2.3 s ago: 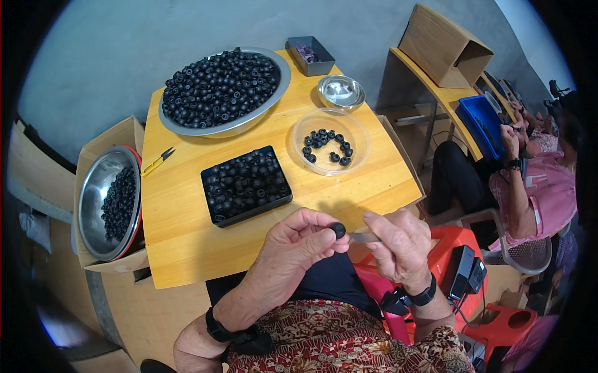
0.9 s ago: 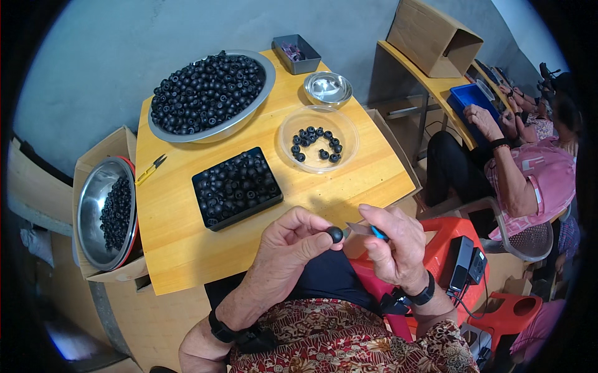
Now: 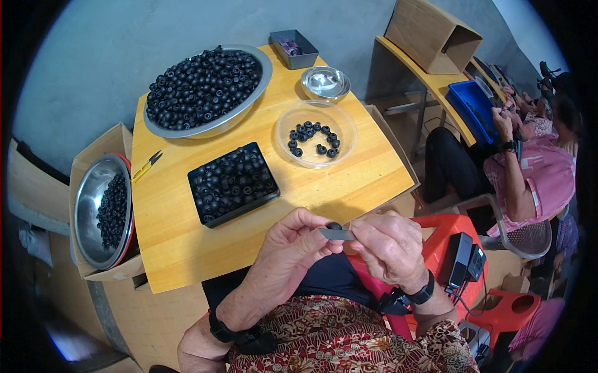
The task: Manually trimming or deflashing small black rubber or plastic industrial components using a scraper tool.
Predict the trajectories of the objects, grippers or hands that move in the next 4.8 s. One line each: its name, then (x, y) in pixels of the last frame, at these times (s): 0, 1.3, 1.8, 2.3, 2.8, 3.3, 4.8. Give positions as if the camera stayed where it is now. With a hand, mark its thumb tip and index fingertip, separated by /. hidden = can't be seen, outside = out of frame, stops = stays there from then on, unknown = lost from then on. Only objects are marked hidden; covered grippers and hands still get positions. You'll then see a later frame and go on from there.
blue-handled scraper knife: (351, 236) (351, 240) (351, 240) (347, 221) (354, 242) (347, 245) (346, 235)
small black rubber cap: (334, 228) (338, 230) (339, 232) (342, 245) (340, 231) (335, 231) (338, 226)
left hand: (320, 233)/(325, 222) (324, 236)/(330, 227) (328, 237)/(331, 229) (331, 241)/(331, 233) (328, 239)/(334, 223) (326, 233)/(327, 226) (329, 233)/(335, 222)
right hand: (348, 243)/(356, 226) (350, 249)/(354, 230) (348, 249)/(355, 229) (354, 236)/(357, 222) (338, 249)/(347, 222) (341, 247)/(341, 223) (332, 241)/(341, 222)

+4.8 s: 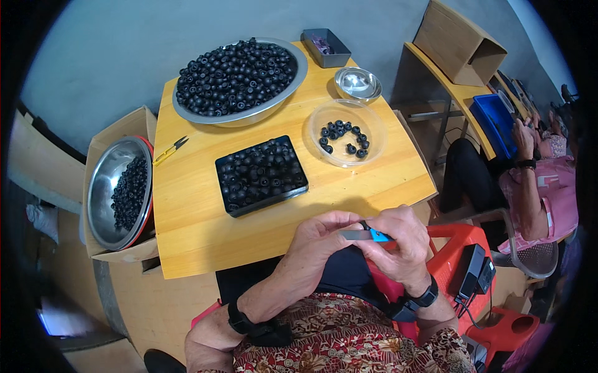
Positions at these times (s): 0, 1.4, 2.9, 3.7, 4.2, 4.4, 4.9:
blue-handled scraper knife: (372, 235) (353, 207) (354, 233) (367, 222) stops
small black rubber cap: (364, 225) (333, 199) (347, 218) (345, 214) (347, 218) stops
left hand: (355, 231)/(361, 221) (328, 206)/(324, 177) (342, 220)/(342, 209) (334, 221)/(342, 210) (337, 224)/(340, 216) (333, 221)/(340, 216) (333, 224)/(336, 219)
right hand: (356, 240)/(369, 221) (340, 216)/(339, 186) (346, 230)/(350, 206) (364, 227)/(367, 203) (367, 228)/(367, 204) (364, 230)/(362, 208) (366, 225)/(365, 205)

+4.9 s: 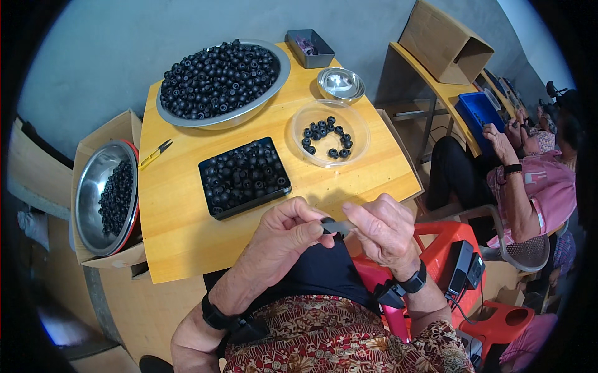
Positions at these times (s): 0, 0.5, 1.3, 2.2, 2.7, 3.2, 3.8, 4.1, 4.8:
blue-handled scraper knife: (350, 227) (377, 223) (346, 240) (352, 139) (339, 167) (316, 188) (321, 212) (322, 224) (365, 163)
small black rubber cap: hidden hidden hidden hidden hidden (240, 166) (306, 203) hidden hidden
left hand: (316, 226)/(318, 221) (323, 226)/(329, 211) (332, 227)/(338, 216) (214, 175)/(217, 164) (226, 176)/(225, 158) (241, 171)/(238, 153) (299, 206)/(298, 175) (311, 230)/(303, 176) (242, 156)/(233, 130)
right hand: (350, 225)/(347, 206) (351, 225)/(363, 199) (339, 237)/(344, 214) (342, 140)/(349, 115) (332, 170)/(334, 156) (307, 194)/(304, 176) (305, 223)/(306, 194) (309, 238)/(303, 211) (337, 169)/(348, 145)

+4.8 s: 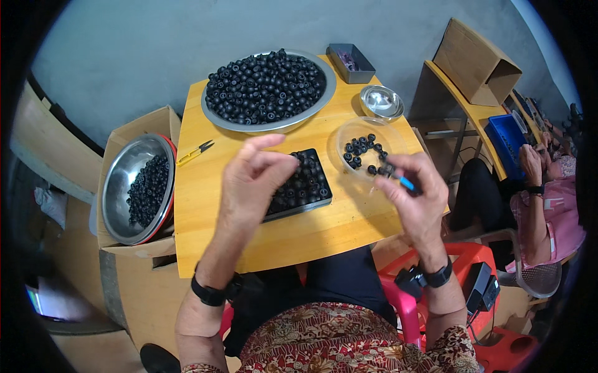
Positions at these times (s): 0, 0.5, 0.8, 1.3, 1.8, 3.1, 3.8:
blue-handled scraper knife: (404, 181) (397, 164) (395, 176) (364, 214) (361, 243) (371, 253) (362, 251)
small black rubber cap: hidden hidden hidden (301, 194) (340, 233) (356, 236) (353, 238)
left hand: (290, 164)/(282, 138) (251, 165)/(264, 156) (257, 176)/(265, 165) (296, 193)/(298, 184) (331, 233)/(333, 220) (353, 241)/(339, 196) (351, 240)/(340, 199)
right hand: (378, 184)/(390, 163) (386, 166)/(391, 151) (385, 178)/(387, 166) (352, 221)/(351, 195) (345, 250)/(346, 222) (357, 252)/(362, 229) (358, 249)/(359, 232)

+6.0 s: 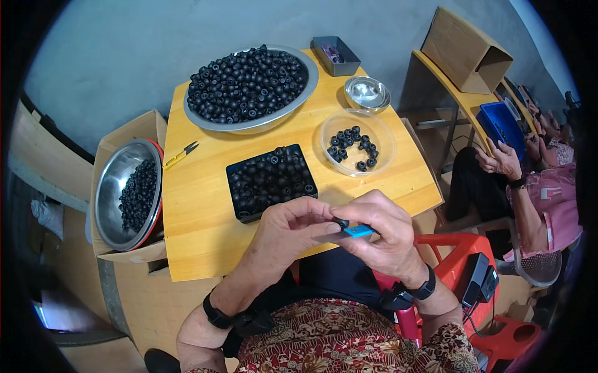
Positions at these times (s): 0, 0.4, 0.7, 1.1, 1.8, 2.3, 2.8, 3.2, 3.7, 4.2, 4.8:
blue-handled scraper knife: (349, 232) (356, 239) (355, 244) (351, 234) (376, 164) (349, 209) (350, 220) (350, 210) (352, 212) (353, 216) (353, 204)
small black rubber cap: hidden hidden hidden hidden (281, 156) (331, 198) (331, 198) (337, 200) (342, 199) (346, 205) (345, 191)
left hand: (336, 229)/(338, 216) (334, 228)/(339, 217) (330, 225)/(334, 213) (329, 212)/(331, 202) (276, 156)/(278, 149) (317, 189)/(321, 187) (324, 201)/(327, 194) (323, 200)/(327, 193) (334, 200)/(340, 194) (338, 205)/(345, 197) (326, 189)/(330, 181)
right hand: (341, 237)/(341, 208) (347, 236)/(343, 213) (346, 239)/(346, 217) (350, 229)/(347, 205) (366, 170)/(368, 150) (336, 214)/(337, 187) (341, 217)/(340, 196) (343, 213)/(348, 186) (343, 215)/(350, 191) (347, 217)/(347, 193) (351, 201)/(357, 178)

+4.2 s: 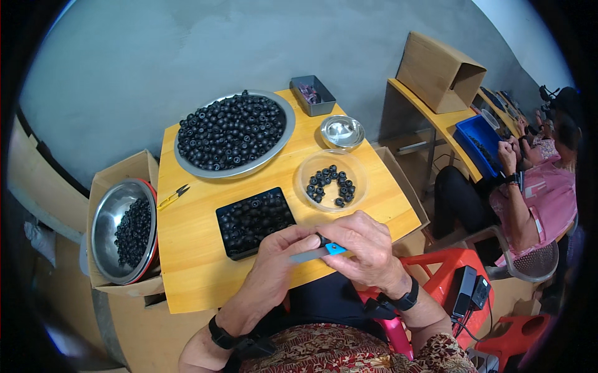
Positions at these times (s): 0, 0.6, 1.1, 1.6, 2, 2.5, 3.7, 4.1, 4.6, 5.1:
blue-handled scraper knife: (329, 249) (329, 238) (349, 176) (345, 194) (320, 234) (318, 244) (347, 265) (348, 269) (351, 269) (350, 202)
small black rubber cap: (322, 240) (321, 227) hidden hidden hidden hidden hidden hidden hidden hidden
small black rubber cap: hidden hidden hidden (257, 200) (301, 228) (304, 228) (336, 255) (338, 255) (339, 249) hidden
left hand: (315, 240)/(322, 232) (304, 226)/(308, 219) (244, 205)/(246, 197) (254, 210)/(256, 197) (292, 228)/(296, 222) (301, 235)/(307, 225) (326, 258)/(330, 246) (328, 257)/(335, 247) (313, 247)/(321, 245) (257, 209)/(259, 200)
right hand: (324, 250)/(321, 229) (327, 236)/(330, 216) (344, 182)/(351, 164) (336, 200)/(339, 181) (310, 242)/(307, 220) (315, 243)/(309, 224) (333, 266)/(336, 243) (337, 269)/(341, 242) (334, 258)/(344, 238) (349, 202)/(348, 187)

